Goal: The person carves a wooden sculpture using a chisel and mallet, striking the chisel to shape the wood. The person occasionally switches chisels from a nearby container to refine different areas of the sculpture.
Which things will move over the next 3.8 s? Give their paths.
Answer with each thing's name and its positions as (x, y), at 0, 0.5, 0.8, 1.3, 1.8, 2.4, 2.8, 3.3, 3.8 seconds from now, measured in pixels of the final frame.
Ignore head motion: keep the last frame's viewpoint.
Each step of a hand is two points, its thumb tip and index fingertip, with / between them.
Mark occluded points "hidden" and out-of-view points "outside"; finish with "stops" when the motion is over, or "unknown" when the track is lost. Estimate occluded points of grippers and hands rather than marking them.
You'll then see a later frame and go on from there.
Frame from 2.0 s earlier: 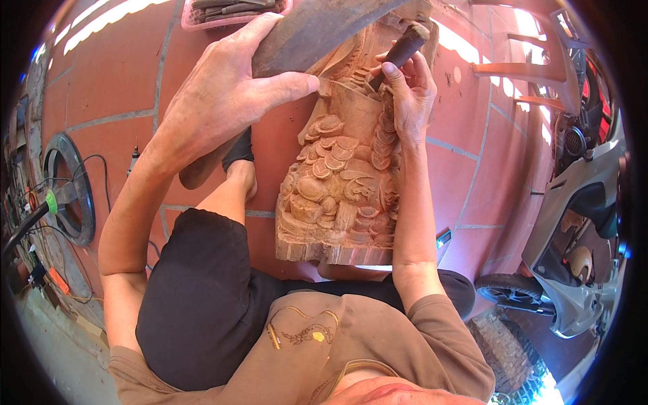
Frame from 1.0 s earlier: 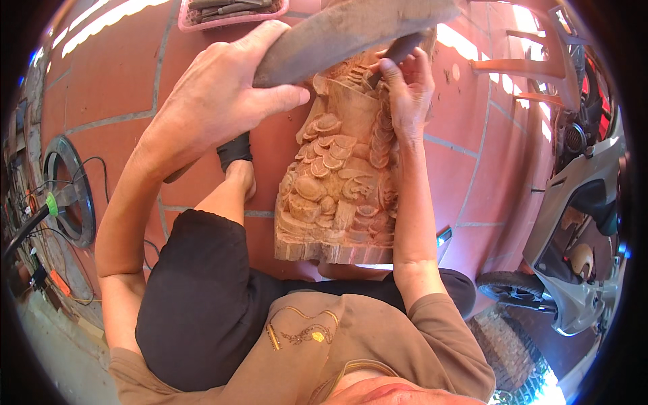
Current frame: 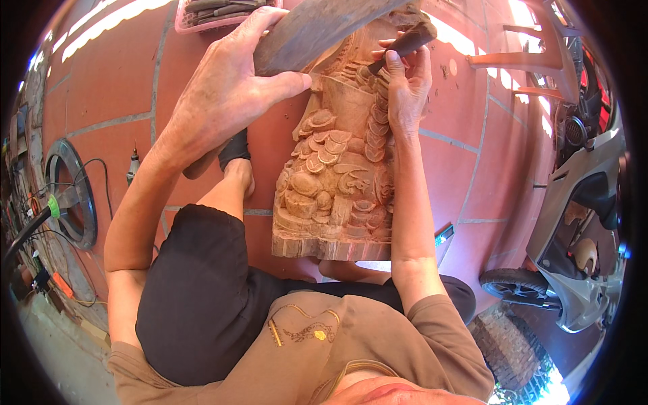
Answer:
long wooden mallet: (281, 53) (296, 62) (262, 43) (296, 57) (286, 67) (285, 46) (299, 48) (297, 51) (281, 53)
dark-handled flat chisel: (403, 48) (379, 48) (373, 43) (368, 46) (364, 51) (435, 51) (411, 45) (380, 38) (412, 30)
left hand: (301, 77)/(293, 22) (304, 90)/(302, 35) (295, 66)/(280, 11) (299, 100)/(286, 54) (290, 109)/(277, 63) (298, 92)/(278, 47) (308, 90)/(292, 43) (312, 87)/(296, 41) (299, 85)/(277, 41)
right hand: (388, 51)/(397, 37) (363, 55)/(380, 35) (360, 54)/(379, 35) (355, 54)/(374, 37) (355, 62)/(363, 37) (422, 57)/(424, 38) (399, 57)/(401, 34) (374, 52)/(380, 25) (407, 33)/(409, 13)

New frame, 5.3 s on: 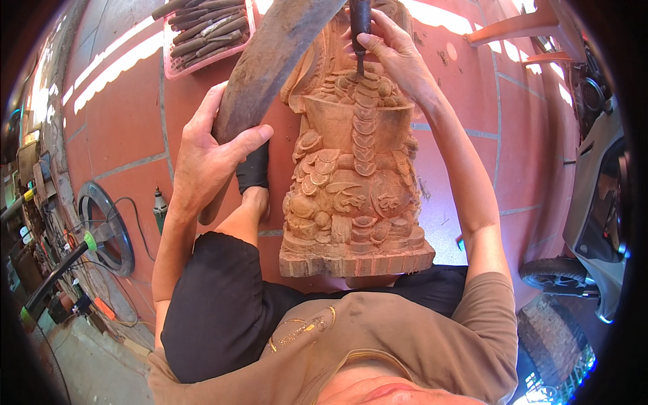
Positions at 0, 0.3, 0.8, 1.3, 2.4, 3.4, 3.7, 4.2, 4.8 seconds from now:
long wooden mallet: (246, 99) (246, 90) (252, 71) (236, 58) (282, 80) (294, 78) (290, 75) (289, 76) (306, 82)
dark-handled flat chisel: (360, 28) (357, 29) (357, 33) (356, 33) (376, 41) (380, 51) (386, 53) (397, 50) (401, 58)
left hand: (269, 130)/(247, 86) (268, 115)/(243, 71) (285, 78)/(263, 38) (272, 54)/(255, 16) (304, 103)/(284, 49) (316, 104)/(293, 43) (318, 103)/(300, 27) (312, 104)/(291, 31) (327, 111)/(315, 32)
right hand: (359, 35)/(350, 13) (356, 38)/(347, 15) (356, 41)/(346, 19) (356, 40)/(346, 20) (369, 49)/(364, 29) (379, 63)/(367, 41) (379, 64)/(370, 46) (384, 59)/(379, 47) (390, 64)/(383, 53)

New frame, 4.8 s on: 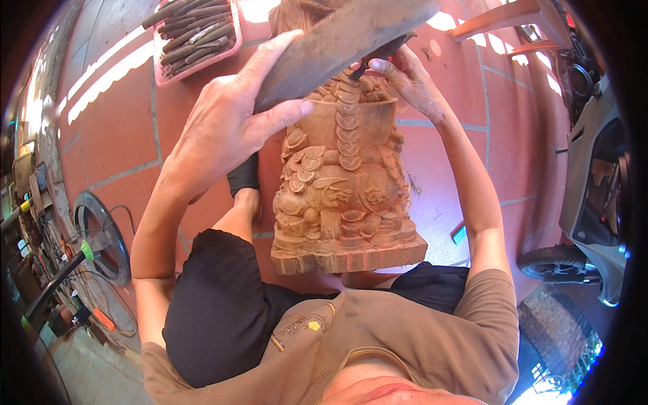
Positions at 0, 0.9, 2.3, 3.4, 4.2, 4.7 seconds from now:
long wooden mallet: (287, 79) (266, 85) (324, 41) (246, 46) (305, 71) (329, 60)
dark-handled flat chisel: (382, 54) (396, 52) (395, 59) (391, 57) (393, 73) (391, 76)
left hand: (307, 106)/(293, 33) (280, 111)/(262, 58) (367, 67)/(362, 16) (273, 60)/(263, 5) (343, 107)/(345, 2) (355, 96)/(392, 9)
right hand: (371, 61)/(365, 50) (400, 46)/(391, 38) (383, 69)/(383, 55) (373, 70)/(376, 51) (367, 86)/(377, 67) (365, 86)/(377, 66)

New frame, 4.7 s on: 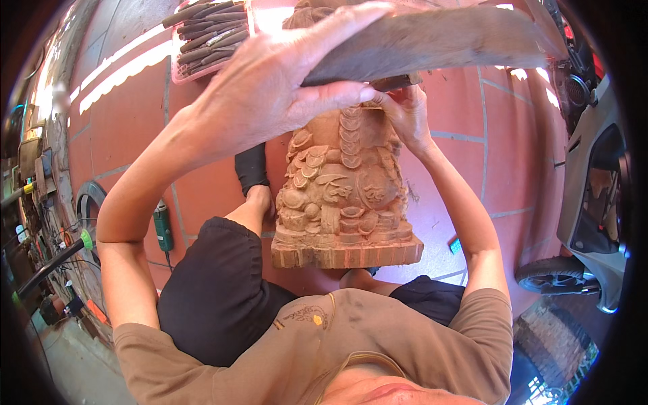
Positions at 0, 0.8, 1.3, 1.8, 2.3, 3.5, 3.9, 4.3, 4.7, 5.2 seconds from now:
long wooden mallet: (334, 61) (258, 58) (259, 60) (275, 65) (248, 68) (258, 86) (253, 89) (240, 86) (232, 84) (242, 87)
dark-handled flat chisel: (390, 83) (370, 62) (358, 67) (357, 68) (374, 66) (369, 60) (360, 61) (336, 60) (335, 58) (360, 60)
left hand: (355, 91)/(386, 19) (285, 80)/(285, 3) (297, 83)/(287, 1) (300, 94)/(292, 23) (273, 86)/(268, 24) (275, 110)/(261, 54) (278, 110)/(259, 75) (273, 103)/(253, 67) (263, 97)/(247, 69) (271, 104)/(253, 63)
right hand: (366, 92)/(377, 74) (351, 80)/(362, 59) (344, 84)/(353, 61) (345, 83)/(355, 67) (358, 77)/(365, 61) (353, 76)/(358, 60) (346, 78)/(349, 62) (331, 79)/(333, 59) (329, 81)/(333, 63) (348, 81)/(348, 64)

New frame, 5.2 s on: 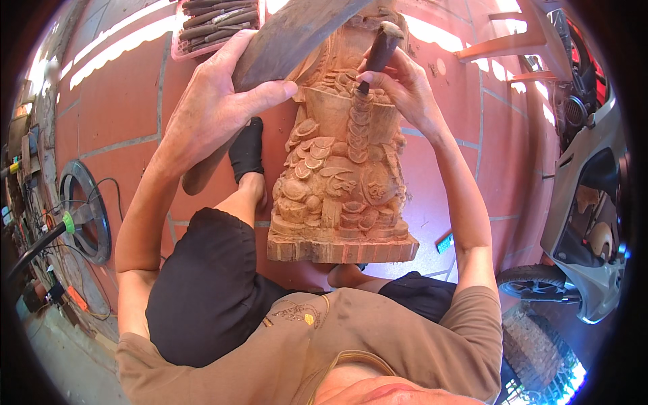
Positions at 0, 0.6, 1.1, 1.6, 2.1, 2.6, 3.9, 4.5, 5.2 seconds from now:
long wooden mallet: (261, 66) (271, 67) (284, 73) (303, 76) (303, 78) (306, 84) (307, 104) (299, 121) (266, 139)
dark-handled flat chisel: (379, 56) (374, 58) (409, 64) (402, 69) (409, 72) (408, 73) (414, 77) (420, 83) (420, 79)
left hand: (293, 88)/(275, 43) (306, 92)/(285, 42) (305, 102)/(290, 51) (334, 113)/(319, 46) (331, 116)/(317, 50) (332, 118)/(321, 51) (320, 127)/(306, 89) (303, 143)/(292, 114) (252, 161)/(258, 134)
right hand: (363, 75)/(365, 58) (360, 80)/(361, 61) (393, 75)/(391, 58) (387, 81)/(386, 61) (393, 83)/(392, 66) (388, 89)/(390, 72) (398, 83)/(398, 70) (412, 78)/(409, 73) (412, 72)/(425, 61)

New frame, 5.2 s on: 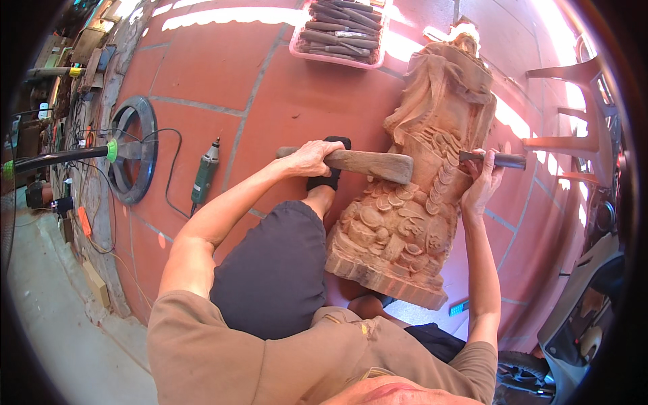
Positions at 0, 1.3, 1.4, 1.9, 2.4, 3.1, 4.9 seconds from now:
pink plastic basket of chisels: (341, 30) (332, 51) (324, 60) (319, 74) stops
slim wooden-handled chisel: hidden (310, 69) (310, 69) (307, 91) (319, 91) (315, 100) (316, 108)
left hand: (330, 176)/(344, 154) (304, 95)/(314, 80) (298, 106)/(307, 92) (298, 100)/(298, 91) (299, 93)/(304, 80) (299, 104)/(303, 91) (299, 81)/(300, 67)
right hand: (491, 151)/(502, 145) (493, 152)/(503, 144) (492, 152)/(502, 144) (492, 154)/(503, 148) (497, 154)/(491, 155) (495, 152)/(501, 144) (494, 153)/(499, 145)

